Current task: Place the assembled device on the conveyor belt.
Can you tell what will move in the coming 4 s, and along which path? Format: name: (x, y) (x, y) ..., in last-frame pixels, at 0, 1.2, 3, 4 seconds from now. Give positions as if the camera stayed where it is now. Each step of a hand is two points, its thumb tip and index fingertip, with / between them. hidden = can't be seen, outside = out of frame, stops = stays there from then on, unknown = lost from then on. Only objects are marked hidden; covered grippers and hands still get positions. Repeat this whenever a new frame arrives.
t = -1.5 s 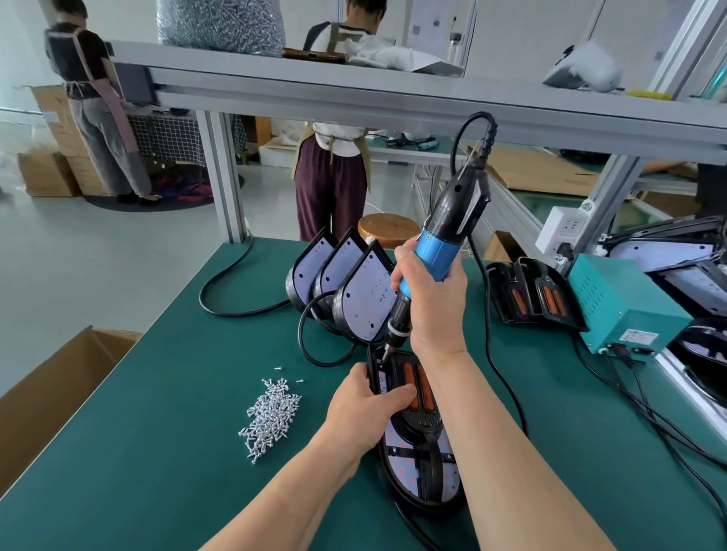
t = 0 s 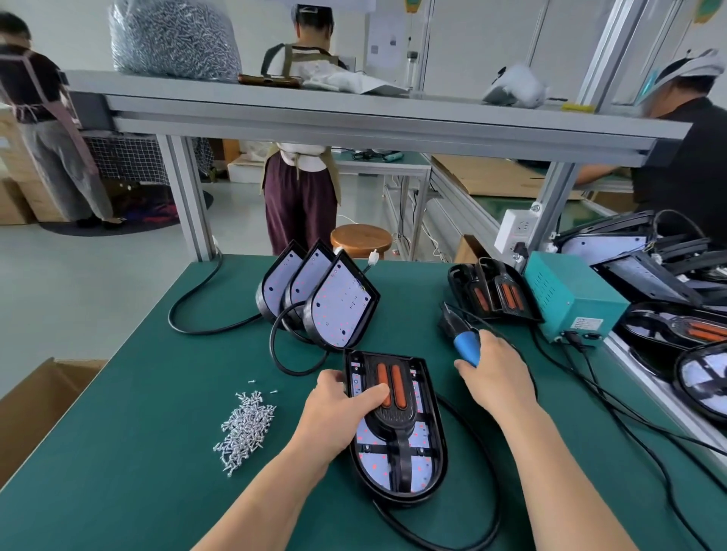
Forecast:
assembled lamp with orange-striped bracket: (394, 423) (420, 394) outside outside
left hand: (390, 385)/(352, 375) (330, 372)/(348, 378) (380, 414)/(379, 393) (369, 388)/(369, 389)
right hand: (458, 359)/(478, 346) (439, 353)/(427, 354) outside (594, 311)/(627, 284)

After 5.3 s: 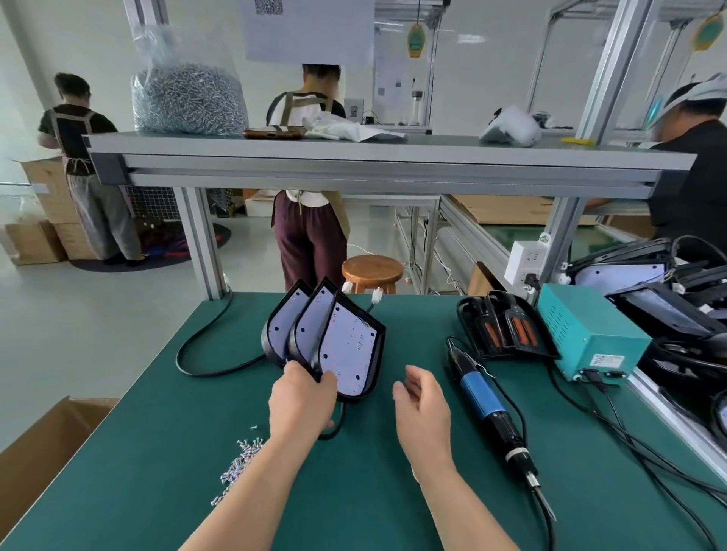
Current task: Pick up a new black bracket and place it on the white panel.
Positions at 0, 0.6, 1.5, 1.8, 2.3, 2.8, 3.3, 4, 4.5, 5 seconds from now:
white panel in black housing: (349, 347) (397, 418) (402, 470) (403, 470) (404, 470) (404, 470) (402, 478) (400, 479) (397, 487) (399, 496)
black bracket with orange strips: (521, 327) (521, 327) (521, 327) (521, 327) (518, 327) (526, 312) (436, 418) (395, 461) (391, 469) (388, 481)
left hand: (323, 372)/(310, 381) (401, 481)/(395, 513) (359, 422)/(361, 382) (362, 402)/(373, 396) (356, 400)/(366, 390) (358, 400)/(359, 386) (354, 396)/(364, 390) (363, 403)/(372, 394) (359, 398)/(367, 420) (272, 426)/(276, 422)
right hand: (399, 383)/(404, 365) (418, 378)/(422, 350) (422, 398)/(407, 383) (524, 360)/(529, 343) (517, 337)/(507, 343) (540, 340)/(539, 332) (467, 351)/(449, 355) (411, 396)/(403, 383) (413, 412)/(409, 388) (407, 417)/(404, 407)

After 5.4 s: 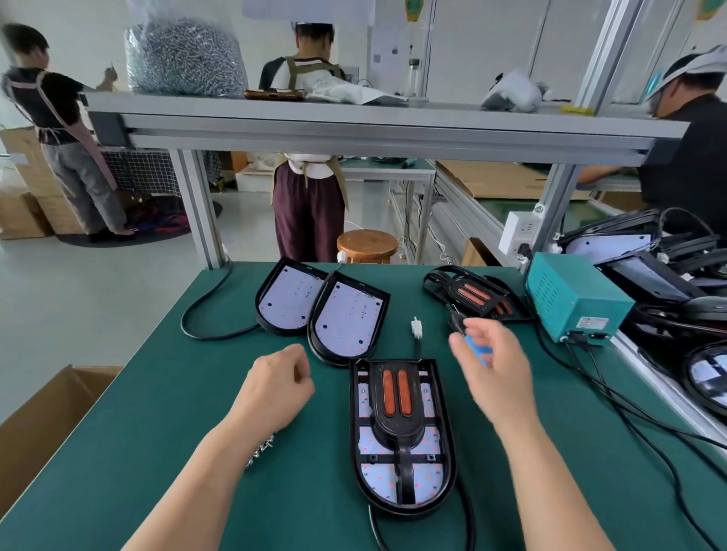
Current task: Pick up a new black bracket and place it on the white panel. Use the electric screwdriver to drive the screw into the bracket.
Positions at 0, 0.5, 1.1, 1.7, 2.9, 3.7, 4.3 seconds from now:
blue and black electric screwdriver: (479, 350) (492, 352) (539, 326) (577, 352) (587, 353) (562, 317) (493, 267)
black bracket with orange strips: (399, 416) (399, 416) (399, 416) (399, 416) (399, 416) (399, 416) (414, 413)
small silver screw: hidden hidden hidden hidden (441, 394) (424, 371) (434, 375)
left hand: (300, 381)/(303, 380) (371, 375)/(378, 372) (413, 387)/(426, 388) (425, 395)/(439, 402) (430, 398)/(443, 396) (383, 369)/(347, 344) (409, 399)/(390, 380)
right hand: (455, 336)/(461, 321) (482, 365)/(506, 380) (526, 309)/(513, 312) (580, 307)/(568, 321) (596, 315)/(582, 318) (550, 283)/(555, 290) (463, 254)/(473, 255)

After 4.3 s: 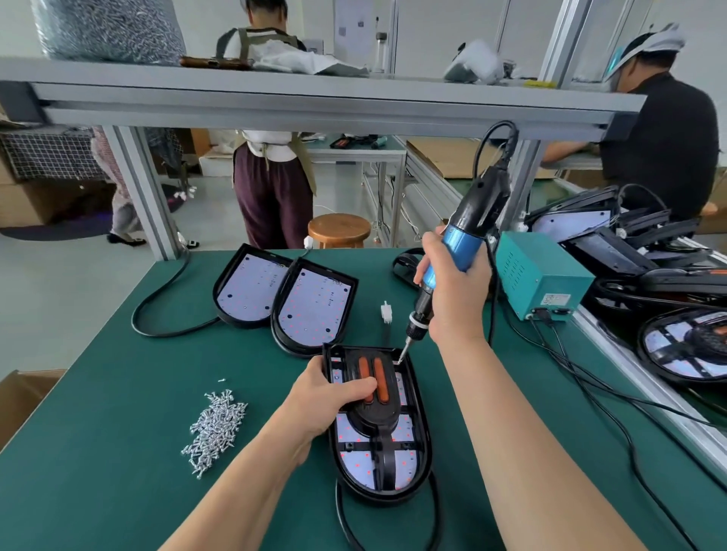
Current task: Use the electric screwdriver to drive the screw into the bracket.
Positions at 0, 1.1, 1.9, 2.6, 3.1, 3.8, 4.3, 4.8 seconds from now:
blue and black electric screwdriver: (457, 248) (442, 253) (450, 258) (450, 269) (470, 279) (463, 272) (484, 274) (522, 264)
black bracket with orange strips: (375, 404) (376, 401) (377, 400) (377, 403) (378, 407) (377, 407) (381, 406) (386, 416)
left hand: (376, 387)/(357, 368) (378, 384)/(359, 363) (374, 386)/(356, 358) (377, 383)/(358, 356) (378, 384)/(360, 358) (380, 386)/(361, 356) (381, 385)/(361, 357) (370, 340)/(341, 315)
right hand: (426, 235)/(436, 235) (412, 242)/(423, 240) (415, 259)/(428, 255) (416, 264)/(417, 245) (439, 271)/(440, 258) (431, 264)/(437, 256) (452, 262)/(467, 261) (492, 236)/(503, 238)

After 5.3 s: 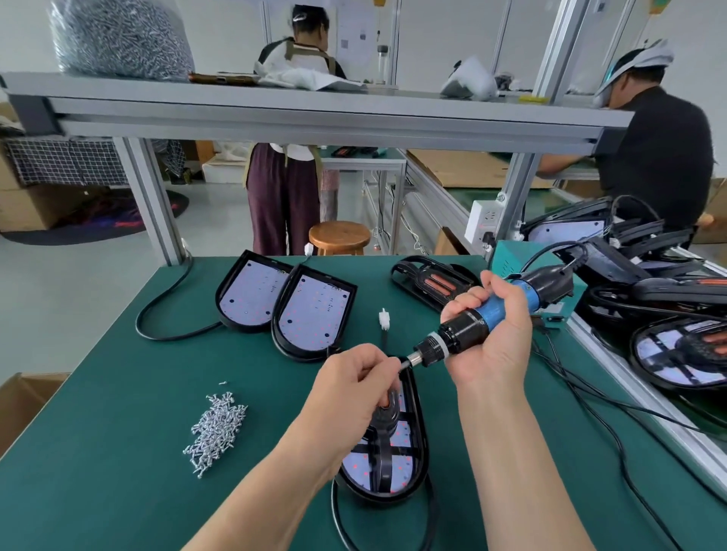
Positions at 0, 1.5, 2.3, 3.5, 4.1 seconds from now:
blue and black electric screwdriver: (498, 309) (508, 341) (488, 340) (483, 368) (485, 373)
left hand: (395, 359)/(395, 390) (387, 379)/(384, 415) (408, 398)/(404, 424) (409, 408)/(402, 433) (222, 389)/(224, 377)
right hand: (478, 274)/(481, 278) (496, 301)/(495, 309) (485, 300)/(473, 295) (495, 336)/(469, 342) (492, 343)/(472, 351)

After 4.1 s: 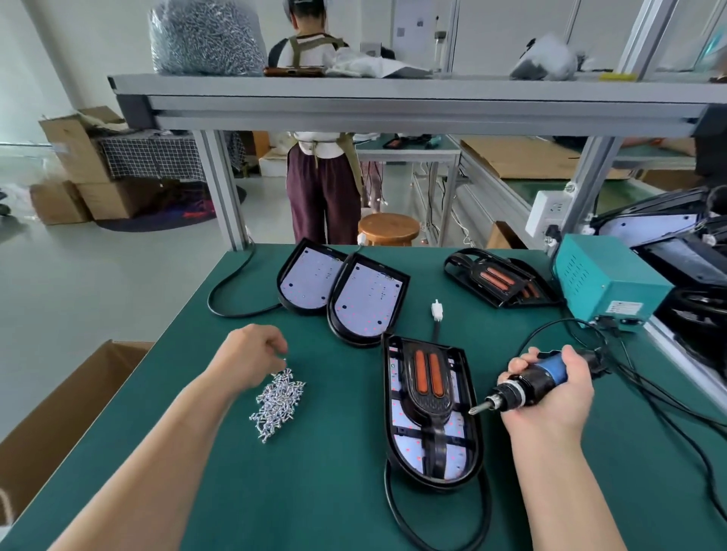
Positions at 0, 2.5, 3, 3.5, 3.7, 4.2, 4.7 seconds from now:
blue and black electric screwdriver: (548, 373) (576, 351) (573, 358) (602, 338) (587, 328) (556, 322) (540, 323)
small silver screw: (284, 361) (437, 398) (437, 401) (461, 412) (470, 428) (465, 432) (460, 437)
left hand: (281, 366)/(284, 354) (423, 398)/(439, 402) (433, 404)/(432, 358) (417, 373)/(376, 357) (435, 389)/(404, 377) (435, 392)/(408, 380) (437, 392)/(417, 381)
right hand: (557, 341)/(533, 349) (565, 316)/(564, 320) (561, 323)/(561, 331) (577, 307)/(589, 312) (557, 302)/(572, 303) (516, 304)/(532, 299) (496, 315)/(514, 305)

